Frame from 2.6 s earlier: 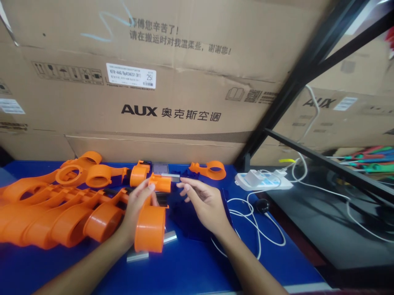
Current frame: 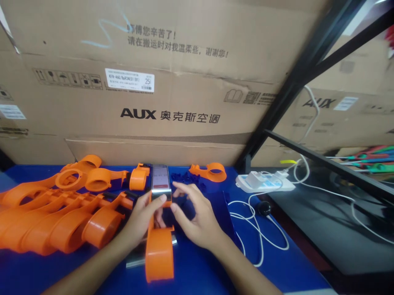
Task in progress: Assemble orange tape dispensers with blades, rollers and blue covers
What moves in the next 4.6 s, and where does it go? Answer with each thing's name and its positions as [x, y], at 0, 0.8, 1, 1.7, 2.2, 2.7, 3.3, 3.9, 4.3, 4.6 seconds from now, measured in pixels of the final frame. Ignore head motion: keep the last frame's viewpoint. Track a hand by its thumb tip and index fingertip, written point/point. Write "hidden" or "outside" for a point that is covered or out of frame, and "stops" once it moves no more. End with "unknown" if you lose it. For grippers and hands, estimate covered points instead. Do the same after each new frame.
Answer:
orange tape dispenser body: [159, 243] [153, 228] [154, 230] [158, 229] [159, 237] [161, 238] [161, 236] [162, 240] stops
black roller: [161, 197] [161, 189] [161, 189] [161, 189] [160, 193] [160, 193] [157, 191] stops
small blue side cap: hidden hidden hidden [184, 189] [184, 194] [177, 194] [170, 192] stops
left hand: [166, 194]/[165, 201] [160, 187]/[164, 202] [162, 188]/[163, 201] [163, 188]/[163, 194] [166, 195]/[163, 196] [166, 196]/[164, 196] [164, 193]/[162, 197] [165, 193]/[163, 199] [164, 194]/[162, 198] [166, 196]/[165, 200]
right hand: [177, 201]/[174, 183] [179, 195]/[181, 192] [178, 196]/[183, 195] [180, 189]/[179, 186] [180, 193]/[175, 177] [178, 196]/[176, 184] [175, 199]/[169, 192] [177, 200]/[169, 192] [178, 202]/[169, 195] [179, 201]/[172, 193]

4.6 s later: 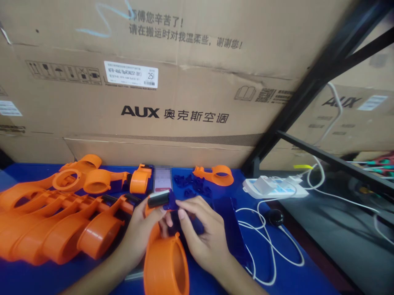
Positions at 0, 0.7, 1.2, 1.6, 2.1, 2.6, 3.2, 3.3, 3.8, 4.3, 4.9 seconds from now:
orange tape dispenser body: [165, 256] [163, 258] [158, 253] [159, 253] [160, 255] [155, 253] [174, 233] [175, 233] [173, 224] [166, 216] [163, 197]
small blue side cap: [172, 202] [177, 212] [165, 204] [167, 202] [168, 204] [157, 200] [155, 200] [155, 199] [153, 205] [150, 214] hidden
translucent blue cover: hidden hidden hidden [193, 203] [193, 202] [179, 201] [186, 206] [185, 206] [183, 207] [182, 210] [175, 211]
left hand: [168, 204]/[167, 208] [179, 221]/[179, 195] [166, 202]/[176, 198] [165, 199]/[174, 199] [167, 201]/[174, 198] [157, 197]/[172, 194] [159, 201]/[161, 185] [159, 201]/[161, 190] [157, 205]/[151, 182] [157, 214]/[149, 182] [162, 208]/[159, 183]
right hand: [183, 211]/[176, 202] [179, 205]/[179, 191] [191, 195]/[188, 185] [197, 205]/[195, 191] [195, 193]/[192, 188] [180, 208]/[176, 183] [184, 209]/[179, 192] [181, 211]/[175, 195] [179, 215]/[174, 190] [178, 222]/[176, 187] [177, 223]/[175, 194]

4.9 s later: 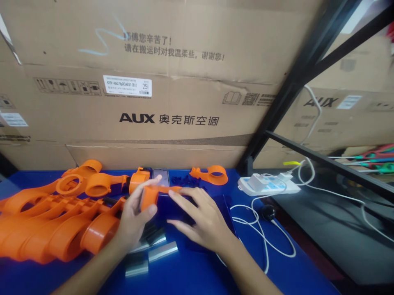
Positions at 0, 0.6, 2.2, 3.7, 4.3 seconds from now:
orange tape dispenser body: [159, 195] [160, 196] [169, 205] [142, 223] [133, 236]
translucent blue cover: [170, 207] [167, 209] [157, 190] hidden hidden
orange tape dispenser body: hidden hidden hidden [78, 223] [88, 223]
nested orange dispenser bodies: hidden hidden hidden [45, 227] [57, 218]
left hand: [158, 204]/[155, 182] [159, 203]/[151, 191] [150, 188]/[154, 189] [52, 237]/[58, 210] [56, 226]/[55, 212]
right hand: [173, 218]/[169, 191] [171, 216]/[168, 196] [175, 204]/[170, 188] [173, 202]/[168, 227] [158, 223]/[150, 240]

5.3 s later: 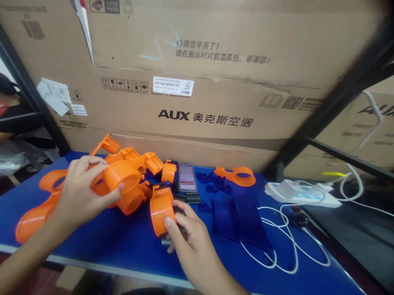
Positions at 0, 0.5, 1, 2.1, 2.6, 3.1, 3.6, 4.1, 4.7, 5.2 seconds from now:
orange tape dispenser body: [162, 210] [150, 206] hidden [110, 211] stops
orange tape dispenser body: [125, 172] [135, 177] [164, 189] [209, 202] [211, 202] [209, 202] [198, 197] [182, 198] [183, 200] [183, 202]
nested orange dispenser bodies: [105, 172] [114, 177] [142, 189] [155, 204] [153, 203] [148, 205] [150, 201] stops
silver metal blade: [192, 232] [192, 232] [192, 232] [192, 232] [192, 232] [192, 232] [192, 232] [192, 232] [200, 223] [200, 221]
left hand: [119, 181]/[109, 175] [129, 184]/[120, 178] [154, 199]/[151, 189] [161, 209]/[168, 202] [164, 207]/[166, 196] [169, 217]/[165, 195] [196, 171]/[201, 172] [184, 173]/[188, 182] [184, 174]/[191, 188] [185, 175]/[191, 190]
right hand: [165, 216]/[160, 229] [153, 209]/[149, 221] [166, 206]/[161, 190] [213, 187]/[207, 180] [215, 188]/[208, 179] [210, 186]/[204, 178] [205, 173]/[193, 182] [203, 222]/[203, 220] [214, 218]/[211, 222] [206, 218]/[198, 217]

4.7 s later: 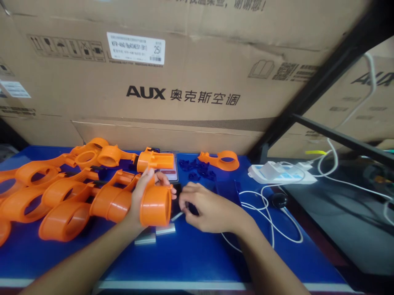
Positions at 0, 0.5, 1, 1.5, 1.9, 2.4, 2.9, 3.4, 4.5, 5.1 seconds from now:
orange tape dispenser body: [156, 195] [155, 197] [157, 204] [162, 210] [162, 212] [164, 212] [164, 215] [158, 211] [171, 218] [163, 214]
silver metal blade: [176, 217] [176, 215] [186, 171] [190, 166] [188, 168] [178, 167] [170, 168] [164, 166] [175, 171] [167, 168]
black roller: hidden hidden hidden hidden hidden hidden hidden [178, 193] [176, 178] [167, 172]
left hand: [155, 166]/[164, 181] [155, 167]/[164, 184] [155, 167]/[165, 182] [164, 171]/[168, 184] [168, 173]/[169, 187] [166, 174]/[167, 187] [167, 175]/[169, 192] [161, 172]/[164, 190] [175, 181]/[175, 181] [164, 172]/[169, 186]
right hand: [191, 211]/[187, 216] [183, 211]/[173, 212] [193, 171]/[190, 169] [193, 168]/[192, 164] [192, 170]/[191, 168] [190, 170]/[188, 167] [186, 176]/[180, 171] [179, 196]/[176, 191] [185, 184]/[179, 175] [191, 188]/[189, 187]

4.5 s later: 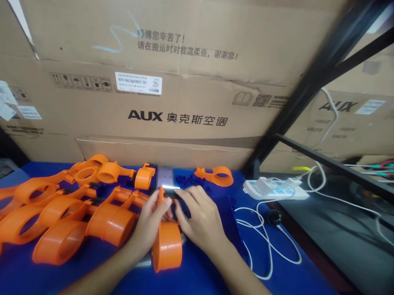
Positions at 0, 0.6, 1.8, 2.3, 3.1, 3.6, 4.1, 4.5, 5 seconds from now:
orange tape dispenser body: [167, 236] [158, 232] [163, 234] [165, 238] [165, 236] [163, 251] [169, 249] [166, 252] hidden
silver metal blade: [171, 188] [163, 184] [158, 186] [161, 189] [156, 187] hidden hidden hidden hidden
black roller: [172, 194] [163, 189] [158, 191] [161, 194] [156, 193] [166, 199] hidden hidden hidden
small blue side cap: hidden hidden [177, 196] [174, 195] [167, 192] [179, 203] [175, 205] [173, 208] hidden
left hand: [170, 198]/[171, 198] [160, 188]/[165, 203] [165, 195]/[164, 202] [169, 198]/[166, 204] [172, 205]/[167, 201] [176, 207]/[177, 203] [174, 202]/[180, 204] [177, 205]/[181, 205] unknown
right hand: [180, 201]/[175, 192] [186, 205]/[184, 204] [182, 200]/[177, 193] [178, 200]/[176, 192] [176, 199]/[168, 192] [180, 193]/[175, 179] [177, 195]/[175, 187] [174, 198]/[177, 195] [185, 191]/[186, 179]

